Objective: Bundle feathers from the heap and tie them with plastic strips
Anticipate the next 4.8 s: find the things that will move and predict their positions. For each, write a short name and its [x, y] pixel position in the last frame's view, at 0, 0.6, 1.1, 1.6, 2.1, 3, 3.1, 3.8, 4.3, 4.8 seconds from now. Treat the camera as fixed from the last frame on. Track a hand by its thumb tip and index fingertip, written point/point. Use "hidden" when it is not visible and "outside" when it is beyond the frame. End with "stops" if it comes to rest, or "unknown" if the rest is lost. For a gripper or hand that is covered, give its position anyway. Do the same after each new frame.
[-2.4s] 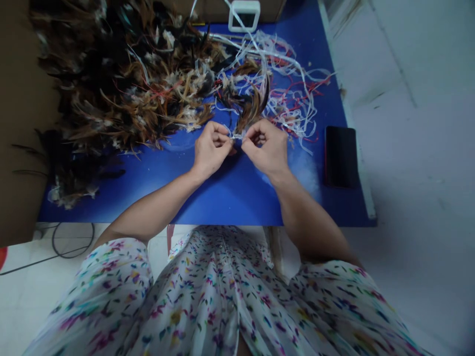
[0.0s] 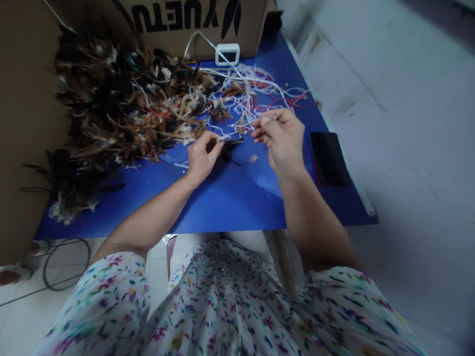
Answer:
brown and black feather bundle: [227, 147] [221, 136] [223, 139] [213, 138] hidden hidden hidden hidden hidden hidden
white plastic strip: [241, 131] [282, 118] hidden hidden hidden hidden hidden hidden hidden hidden
small bunch of brown feathers: hidden hidden hidden hidden hidden hidden hidden [232, 116] [239, 121] [233, 131]
left hand: [225, 142]/[220, 144] [221, 140]/[219, 127] [221, 146]/[220, 123] [205, 139]/[208, 126] [214, 150]/[223, 141] [223, 120]/[224, 119] [225, 119]/[226, 120] [229, 106]/[225, 109] [216, 133]/[213, 130] [238, 150]/[230, 155]
right hand: [259, 113]/[259, 120] [282, 118]/[275, 112] [224, 151]/[227, 144] [230, 148]/[221, 142] [236, 144]/[223, 145] [255, 129]/[247, 127] [255, 129]/[247, 127] [235, 135]/[236, 121] [231, 134]/[235, 139] [226, 144]/[230, 145]

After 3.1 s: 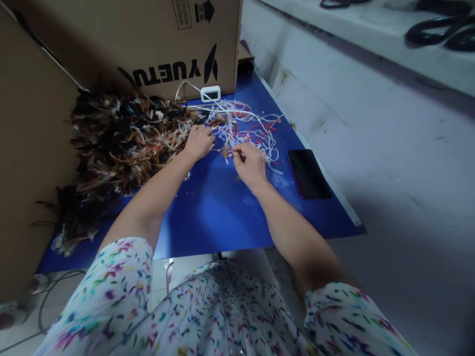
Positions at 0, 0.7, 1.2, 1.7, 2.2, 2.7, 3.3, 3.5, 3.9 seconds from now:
small bunch of brown feathers: hidden [214, 146] [220, 150] [216, 158] [216, 160] [219, 159] stops
left hand: [213, 146]/[214, 147] [210, 139]/[207, 142] [202, 160]/[200, 159] [222, 174]/[217, 178] [220, 172]/[215, 178] [218, 170]/[213, 173] stops
right hand: [236, 154]/[229, 153] [219, 161]/[219, 150] [214, 161]/[220, 165] [210, 170]/[215, 170] [210, 172]/[218, 170] [217, 162]/[224, 165] stops

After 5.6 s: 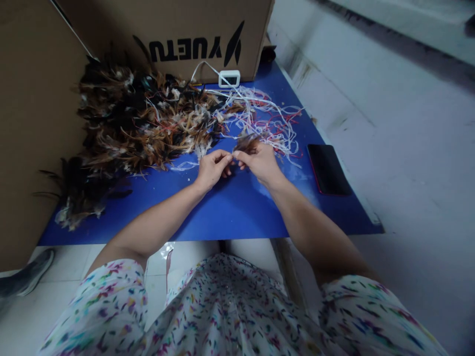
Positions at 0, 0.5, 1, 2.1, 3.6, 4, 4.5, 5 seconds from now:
small bunch of brown feathers: [244, 145] [246, 145] [246, 147] [162, 121] [160, 119] [161, 120] [163, 119] [172, 122]
long black feather: hidden hidden hidden hidden [192, 156] [198, 163] stops
left hand: [233, 155]/[232, 160] [235, 159]/[235, 164] [235, 161]/[235, 166] [172, 129]/[173, 138] [167, 126]/[170, 135] [169, 127]/[171, 137] [168, 128]/[170, 136] [178, 132]/[178, 139]
right hand: [231, 153]/[236, 151] [233, 153]/[238, 156] [229, 153]/[236, 147] [227, 157]/[223, 156] [222, 150]/[220, 151] [232, 148]/[227, 149] [196, 135]/[195, 131] [205, 137]/[214, 144]

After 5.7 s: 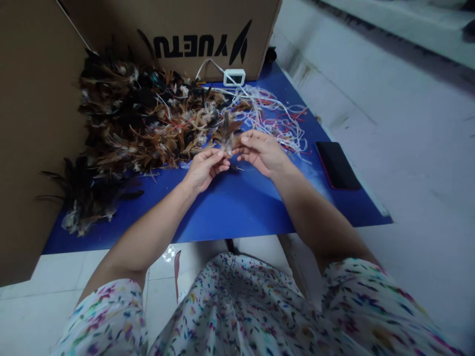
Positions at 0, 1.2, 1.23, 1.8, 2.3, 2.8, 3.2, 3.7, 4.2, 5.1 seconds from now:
small bunch of brown feathers: [227, 135] [227, 138] [227, 138] [230, 144] [249, 155] [245, 148] [245, 149] [244, 147] [243, 147] [227, 137]
left hand: [225, 151]/[225, 156] [232, 157]/[229, 162] [232, 158]/[229, 163] [236, 162]/[231, 167] [244, 167]/[238, 172] [236, 160]/[236, 166] [236, 160]/[236, 166] [235, 159]/[233, 166] [234, 159]/[233, 165] [233, 155]/[227, 162]
right hand: [237, 143]/[240, 140] [228, 151]/[232, 149] [229, 151]/[233, 149] [230, 155]/[234, 154] [221, 150]/[220, 151] [214, 144]/[210, 144] [216, 145]/[214, 147] [216, 147]/[213, 147] [220, 141]/[210, 141] [232, 149]/[236, 147]

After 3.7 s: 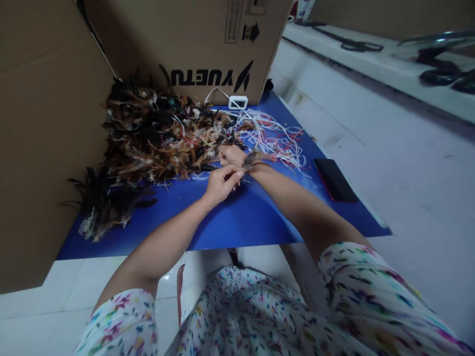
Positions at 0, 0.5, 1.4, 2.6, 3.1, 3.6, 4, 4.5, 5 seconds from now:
small bunch of brown feathers: [252, 161] [252, 161] [237, 152] [237, 156] [236, 155] [237, 154] stops
smartphone with red case: [335, 180] [335, 180] [335, 180] [335, 180] [335, 180] [335, 180] [335, 180] [332, 175] [346, 176]
left hand: [245, 172]/[242, 177] [244, 171]/[242, 177] [243, 168]/[236, 174] [237, 171]/[236, 176] [235, 171]/[235, 176] [236, 169]/[235, 176] [236, 165]/[231, 172] stops
right hand: [224, 161]/[221, 161] [228, 155]/[219, 155] [244, 162]/[245, 161] [236, 167]/[239, 167] [236, 168]/[236, 169] [238, 164]/[240, 166] [250, 164]/[250, 152] [321, 180]/[344, 177] [332, 183]/[356, 176]

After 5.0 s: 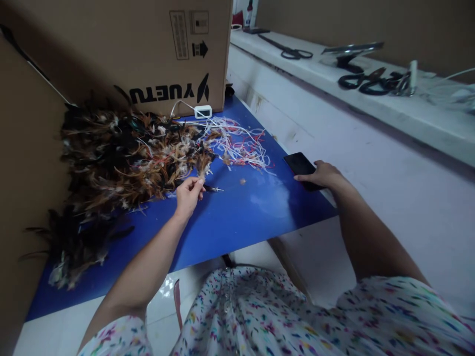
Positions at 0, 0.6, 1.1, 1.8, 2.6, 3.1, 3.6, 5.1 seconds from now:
smartphone with red case: [304, 169] [311, 169] [293, 177] [287, 177] [289, 176] [296, 167] [296, 164] hidden
right hand: [294, 177]/[312, 167] [305, 171]/[302, 169] [313, 164]/[285, 160] [307, 166]/[282, 160] [306, 164]/[282, 159] [312, 155]/[286, 155] [320, 146]/[294, 150] unknown

